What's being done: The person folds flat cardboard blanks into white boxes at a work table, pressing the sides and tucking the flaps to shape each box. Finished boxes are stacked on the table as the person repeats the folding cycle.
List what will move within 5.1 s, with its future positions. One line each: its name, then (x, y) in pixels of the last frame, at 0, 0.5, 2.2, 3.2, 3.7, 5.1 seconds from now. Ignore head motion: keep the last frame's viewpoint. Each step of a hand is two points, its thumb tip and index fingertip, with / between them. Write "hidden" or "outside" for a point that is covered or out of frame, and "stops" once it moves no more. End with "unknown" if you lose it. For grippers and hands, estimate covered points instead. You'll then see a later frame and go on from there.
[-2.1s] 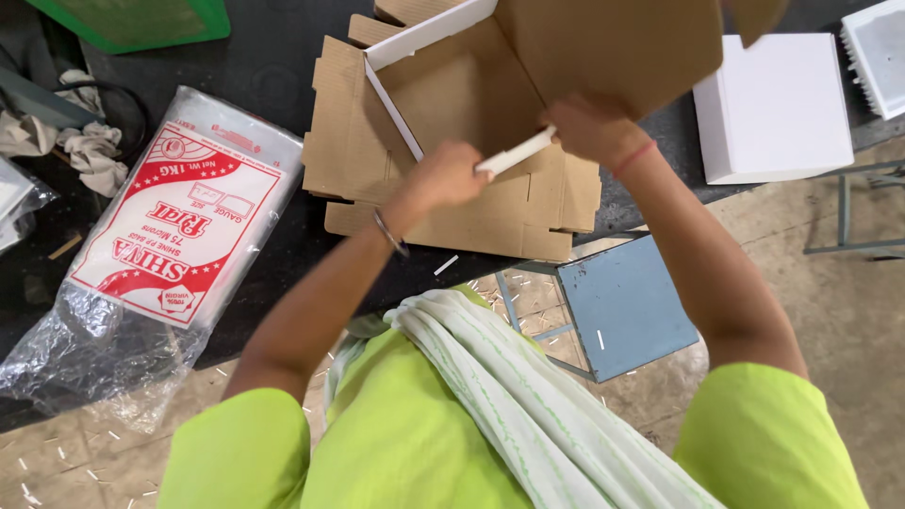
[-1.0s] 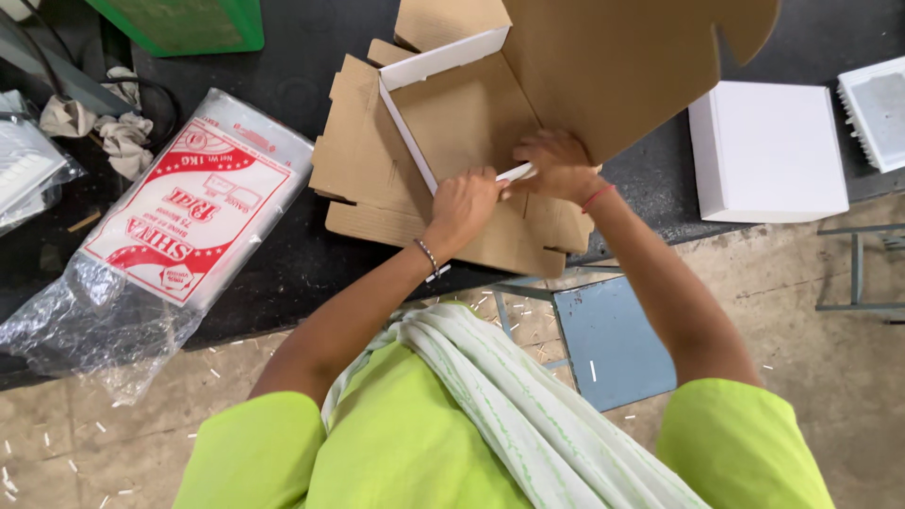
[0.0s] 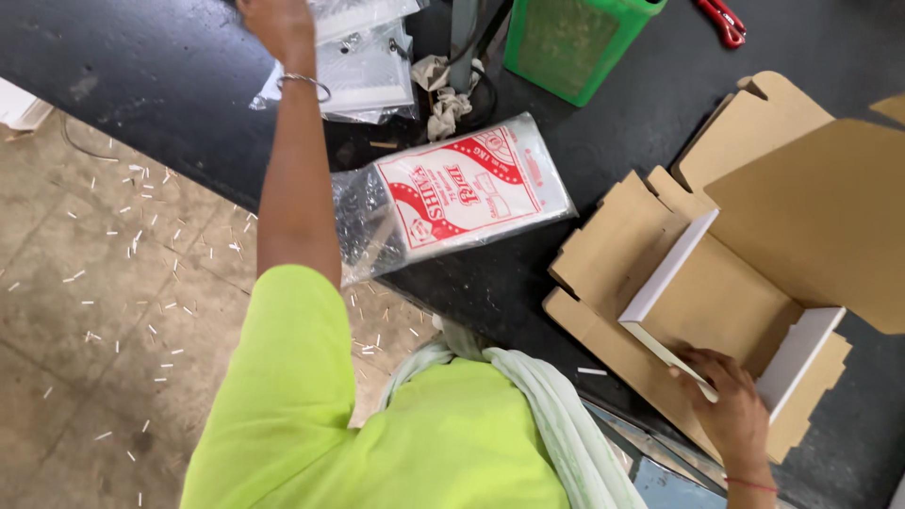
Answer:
white folding cardboard box: (728, 300) (729, 307) (722, 296) (722, 314) (729, 322) (826, 249)
plastic-wrapped white light fixture: hidden outside (702, 305) hidden hidden hidden
right hand: (676, 370)/(688, 356) (673, 372)/(691, 353) outside (812, 394)/(808, 361) (779, 409)/(788, 366) outside

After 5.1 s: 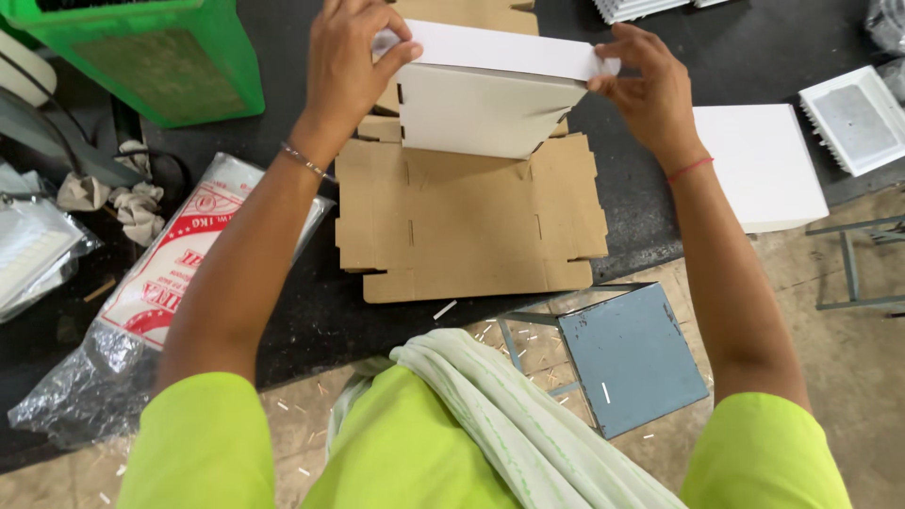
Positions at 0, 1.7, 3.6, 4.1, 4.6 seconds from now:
white folding cardboard box: (488, 92) (485, 86) hidden hidden (500, 117)
left hand: (420, 50)/(398, 35) outside unknown
right hand: (592, 82)/(603, 48) (607, 45)/(602, 26) (513, 201)/(515, 202) (440, 194)/(442, 188) (496, 311)/(496, 313)

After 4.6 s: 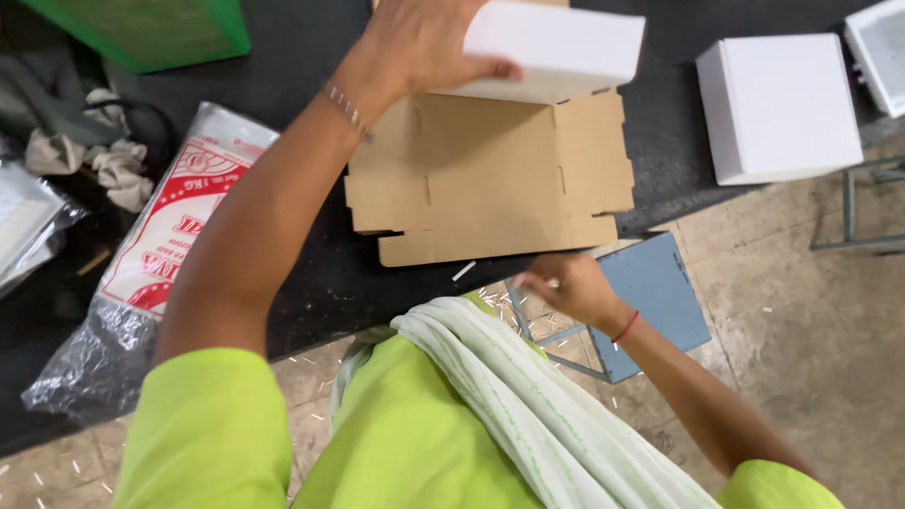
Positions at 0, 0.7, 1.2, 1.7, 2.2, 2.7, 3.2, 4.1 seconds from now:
white folding cardboard box: (537, 54) (744, 169) (883, 98) (878, 100) (869, 96) (839, 76) stops
white folding cardboard box: (488, 163) (488, 163) (497, 134) (495, 139) stops
left hand: (509, 91)/(484, 13) (437, 220)/(398, 170) (409, 224)/(371, 205) (407, 225)/(369, 206) (392, 216)/(349, 192) (366, 199)/(331, 180) (360, 190)/(337, 168) (504, 228)/(483, 177)
right hand: (519, 268)/(516, 269) (616, 187)/(606, 195) (881, 121)/(844, 124) (870, 128)/(837, 133) (848, 141)/(788, 142) (648, 170)/(650, 159) (653, 164)/(654, 145) (485, 206)/(516, 167)

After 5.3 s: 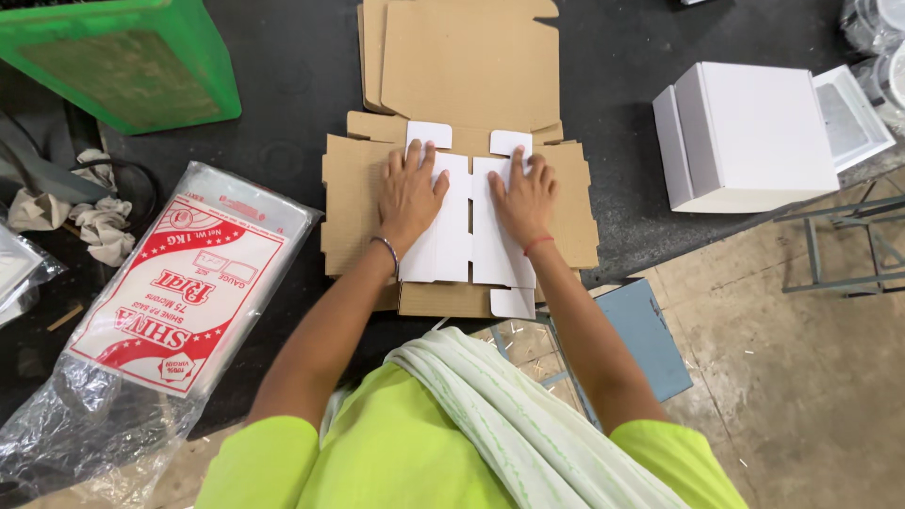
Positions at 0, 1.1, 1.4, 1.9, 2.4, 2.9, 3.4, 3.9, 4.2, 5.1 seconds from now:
white folding cardboard box: (470, 198) (470, 226) (470, 221) (468, 209) (469, 205) (467, 206) (480, 209) (478, 215) (488, 196) (506, 181)
left hand: (451, 169)/(431, 138) (344, 267)/(349, 268) (423, 330)/(425, 288) (426, 317)/(430, 276) (388, 83)/(407, 96) (382, 114)/(392, 123) (430, 172)/(396, 132) (415, 189)/(391, 132) (432, 189)/(388, 150) (451, 221)/(449, 208)
right hand: (488, 168)/(518, 137) (600, 289)/(580, 292) (509, 329)/(515, 314) (468, 308)/(458, 294) (467, 289)/(460, 283) (473, 290)/(459, 281) (447, 293)/(420, 272) (446, 300)/(451, 288) (447, 271)/(452, 244) (463, 253)/(480, 247)

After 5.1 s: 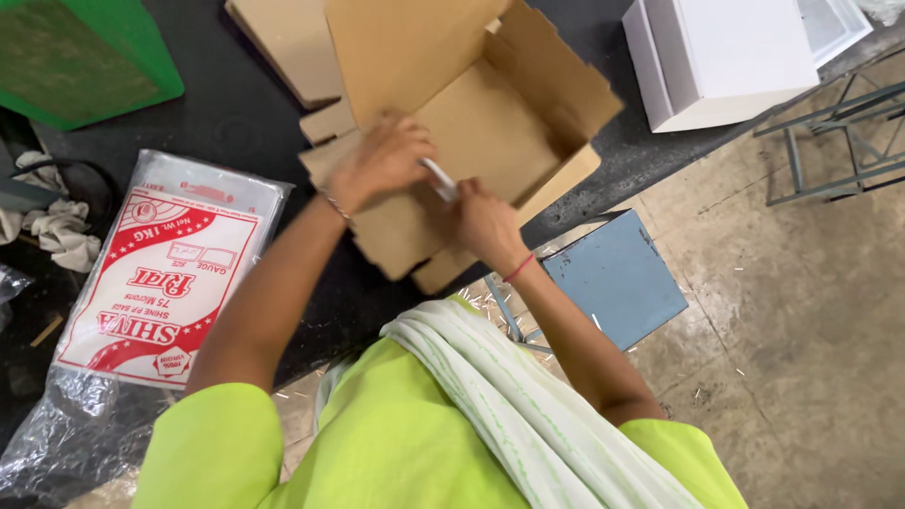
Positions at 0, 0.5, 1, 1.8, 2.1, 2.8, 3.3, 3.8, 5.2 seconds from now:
white folding cardboard box: (481, 124) (446, 137) (431, 135) (424, 130) (426, 124) (430, 129) (465, 134) (454, 131) (521, 139)
plastic-wrapped white light fixture: hidden hidden hidden hidden hidden hidden hidden outside (407, 117)
left hand: (430, 176)/(426, 162) (438, 217)/(445, 212) (473, 231)/(441, 207) (446, 190)/(433, 164) (460, 200)/(453, 187) (492, 189)/(475, 187) (419, 193)/(390, 157) outside (392, 240)/(328, 203)
right hand: (447, 206)/(464, 197) (565, 134)/(543, 123) (541, 177)/(526, 153) (516, 151)/(490, 128) (514, 156)/(481, 145) (500, 190)/(500, 161) (498, 228)/(481, 204) (476, 208)/(470, 187) (463, 167)/(477, 120)

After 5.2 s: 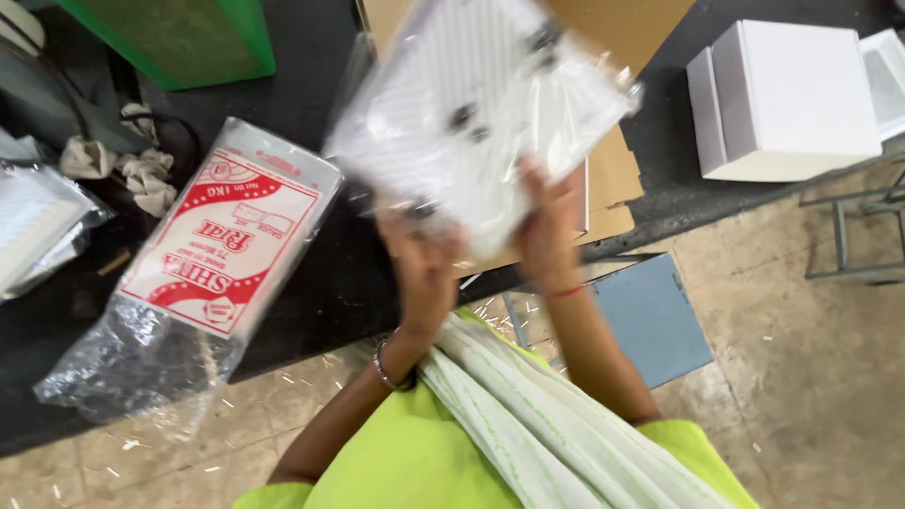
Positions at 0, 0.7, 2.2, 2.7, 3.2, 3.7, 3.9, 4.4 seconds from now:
white folding cardboard box: (583, 156) (508, 145) (512, 175) (516, 157) (547, 66) stops
plastic-wrapped white light fixture: (481, 120) (503, 160) hidden hidden hidden hidden hidden hidden
left hand: (446, 231)/(392, 188) (429, 157)/(405, 130) (447, 235)/(450, 174) (452, 224)/(448, 163) (488, 17)/outside outside outside outside
right hand: (523, 174)/(543, 133) (531, 142)/(569, 110) (574, 257)/(574, 193) (576, 240)/(585, 186) (648, 61)/(672, 17) (682, 14)/(678, 32) (678, 15)/(683, 21) (669, 33)/(677, 13)

